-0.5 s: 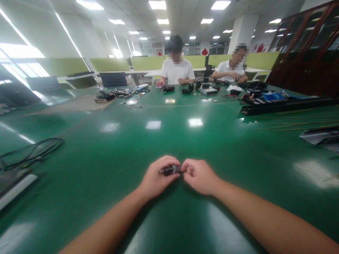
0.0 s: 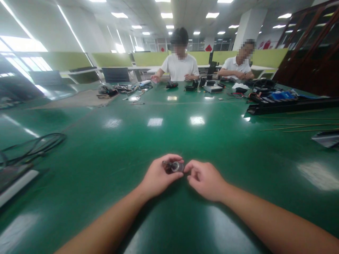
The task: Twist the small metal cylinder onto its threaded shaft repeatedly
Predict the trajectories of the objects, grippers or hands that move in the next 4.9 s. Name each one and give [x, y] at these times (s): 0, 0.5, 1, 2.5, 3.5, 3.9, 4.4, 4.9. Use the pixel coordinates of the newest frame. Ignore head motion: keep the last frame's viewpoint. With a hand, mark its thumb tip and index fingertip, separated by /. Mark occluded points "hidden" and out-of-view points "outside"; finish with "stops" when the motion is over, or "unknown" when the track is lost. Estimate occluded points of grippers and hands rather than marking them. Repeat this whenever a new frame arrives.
left hand: [183, 174]/[182, 161] [185, 172]/[184, 163] [181, 167]/[182, 157] [186, 174]/[182, 165] [186, 173]/[182, 165] [185, 171]/[181, 163] [184, 171]/[180, 162] [182, 169]/[178, 161]
right hand: [191, 178]/[185, 174] [191, 176]/[185, 161] [191, 174]/[189, 151] [188, 173]/[186, 171] [186, 171]/[188, 170] [187, 169]/[188, 170] stops

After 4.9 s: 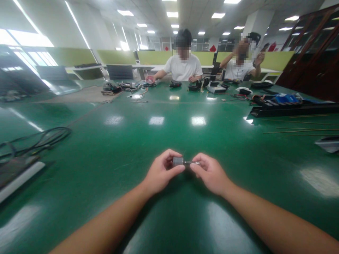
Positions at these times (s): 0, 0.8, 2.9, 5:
small metal cylinder with threaded shaft: [180, 162] [177, 157] outside hidden
left hand: [185, 167]/[181, 159] [182, 162]/[178, 155] [134, 215]/[142, 196] unknown
right hand: [190, 165]/[193, 167] [193, 161]/[196, 166] [194, 159]/[194, 161] [183, 182]/[182, 179]

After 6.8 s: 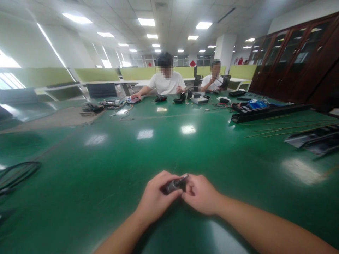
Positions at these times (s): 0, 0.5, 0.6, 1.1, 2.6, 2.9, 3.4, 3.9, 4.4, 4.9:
small metal cylinder with threaded shaft: [175, 185] [173, 182] [174, 184] [173, 182] [170, 170] [169, 176] [169, 177] [175, 183] stops
left hand: [180, 190]/[182, 181] [179, 192]/[177, 181] [179, 192]/[177, 183] [178, 188]/[177, 181] [172, 173]/[172, 167] [178, 182]/[172, 172] [178, 182]/[175, 174] [181, 188]/[177, 179] stops
right hand: [185, 195]/[186, 195] [184, 196]/[178, 185] [184, 196]/[178, 184] [185, 193]/[179, 177] [185, 190]/[181, 177] [186, 191]/[181, 178] [185, 191]/[181, 178] [187, 190]/[185, 178] [183, 189]/[182, 183] [183, 187]/[182, 183]

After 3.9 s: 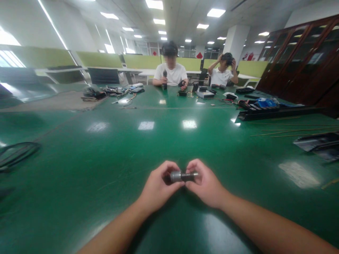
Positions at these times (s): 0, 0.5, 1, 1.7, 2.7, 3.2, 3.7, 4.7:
small metal cylinder with threaded shaft: [179, 176] [179, 176] [179, 175] [178, 175] [177, 175] [176, 175] [174, 173] [170, 168]
left hand: [183, 182]/[180, 172] [183, 181]/[180, 174] [183, 181]/[179, 173] [183, 181]/[179, 172] [182, 180]/[176, 173] [181, 179]/[175, 172] [180, 178]/[175, 169] [177, 173]/[169, 164]
right hand: [189, 184]/[188, 172] [186, 183]/[185, 177] [185, 181]/[184, 177] [185, 179]/[185, 177] [185, 178]/[185, 177] [185, 179]/[186, 176] [186, 175]/[187, 174] [190, 170]/[191, 167]

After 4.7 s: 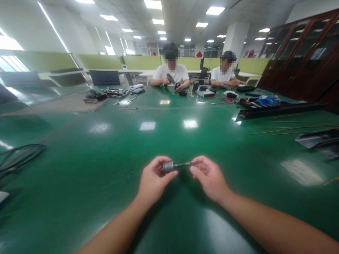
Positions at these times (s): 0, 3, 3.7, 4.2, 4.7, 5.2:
small metal cylinder with threaded shaft: [171, 167] hidden hidden hidden [114, 195] [177, 184]
right hand: [191, 168]/[192, 165] [178, 188]/[181, 188] [178, 188]/[182, 189] [178, 188]/[181, 189] [180, 191]/[181, 189] [186, 184]/[181, 166]

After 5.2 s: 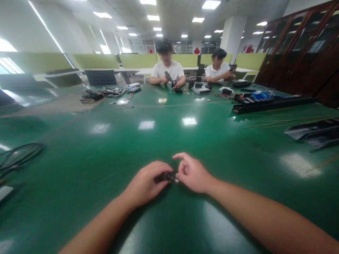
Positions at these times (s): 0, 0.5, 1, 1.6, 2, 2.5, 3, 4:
small metal cylinder with threaded shaft: [168, 176] [167, 178] [168, 168] [168, 172] stops
left hand: [167, 180]/[173, 174] [174, 185]/[175, 176] [172, 174]/[173, 161] [171, 178]/[171, 165] [171, 178]/[173, 169] [171, 178]/[170, 164] [171, 178]/[169, 165] [172, 179]/[168, 173]
right hand: [178, 176]/[173, 160] [177, 182]/[171, 164] [175, 181]/[171, 160] [179, 179]/[174, 166] [179, 180]/[174, 171] [179, 179]/[174, 168] [179, 179]/[174, 168] [177, 177]/[173, 174]

